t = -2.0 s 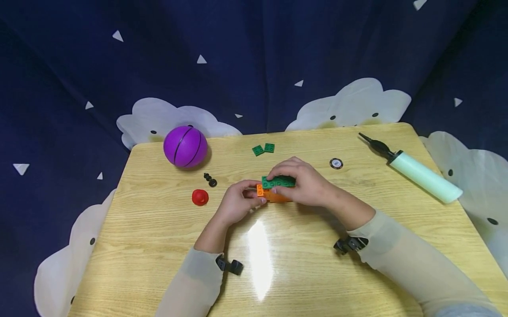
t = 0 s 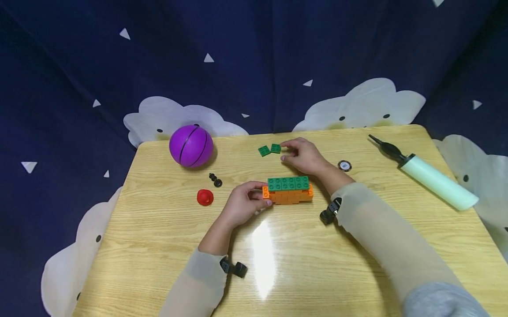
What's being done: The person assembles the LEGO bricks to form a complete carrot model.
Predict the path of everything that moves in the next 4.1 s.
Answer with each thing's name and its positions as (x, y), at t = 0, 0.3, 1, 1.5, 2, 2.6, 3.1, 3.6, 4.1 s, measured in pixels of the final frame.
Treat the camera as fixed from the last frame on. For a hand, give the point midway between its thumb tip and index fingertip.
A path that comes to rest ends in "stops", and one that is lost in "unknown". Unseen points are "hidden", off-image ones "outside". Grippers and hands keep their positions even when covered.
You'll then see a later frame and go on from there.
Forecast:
small green square LEGO brick: (275, 149) (275, 149) (278, 154) (282, 158) (290, 156) (299, 157) (305, 160) (309, 171) (310, 181)
right hand: (283, 152) (280, 152) (281, 155) (285, 158) (291, 155) (299, 155) (305, 159) (309, 169) (310, 178)

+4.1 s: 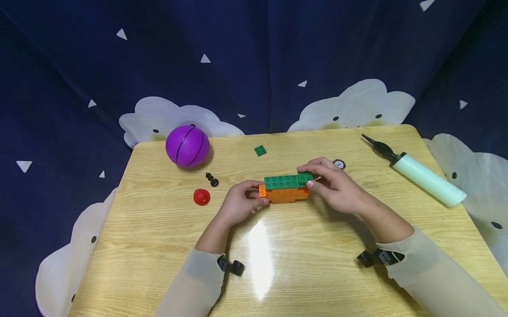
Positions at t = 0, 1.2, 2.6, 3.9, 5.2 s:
left hand: (268, 193) (268, 193) (256, 185) (263, 151) (258, 156)
right hand: (305, 176) (305, 178) (307, 192) stops

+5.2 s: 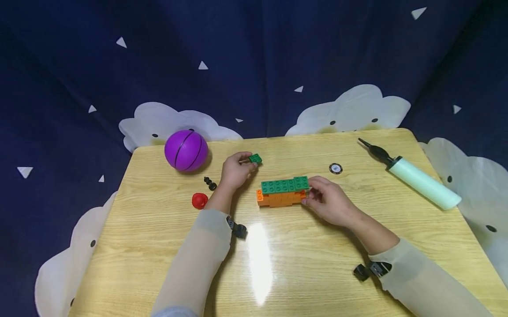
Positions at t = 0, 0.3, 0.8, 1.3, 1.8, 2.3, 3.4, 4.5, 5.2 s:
small green square LEGO brick: (256, 158) (256, 161) (257, 165) (258, 176) (260, 185) (262, 186) (260, 186) (258, 183) hidden
left hand: (256, 159) (257, 161) (258, 164) (259, 177) (260, 187) (265, 188) (267, 186) (260, 195) unknown

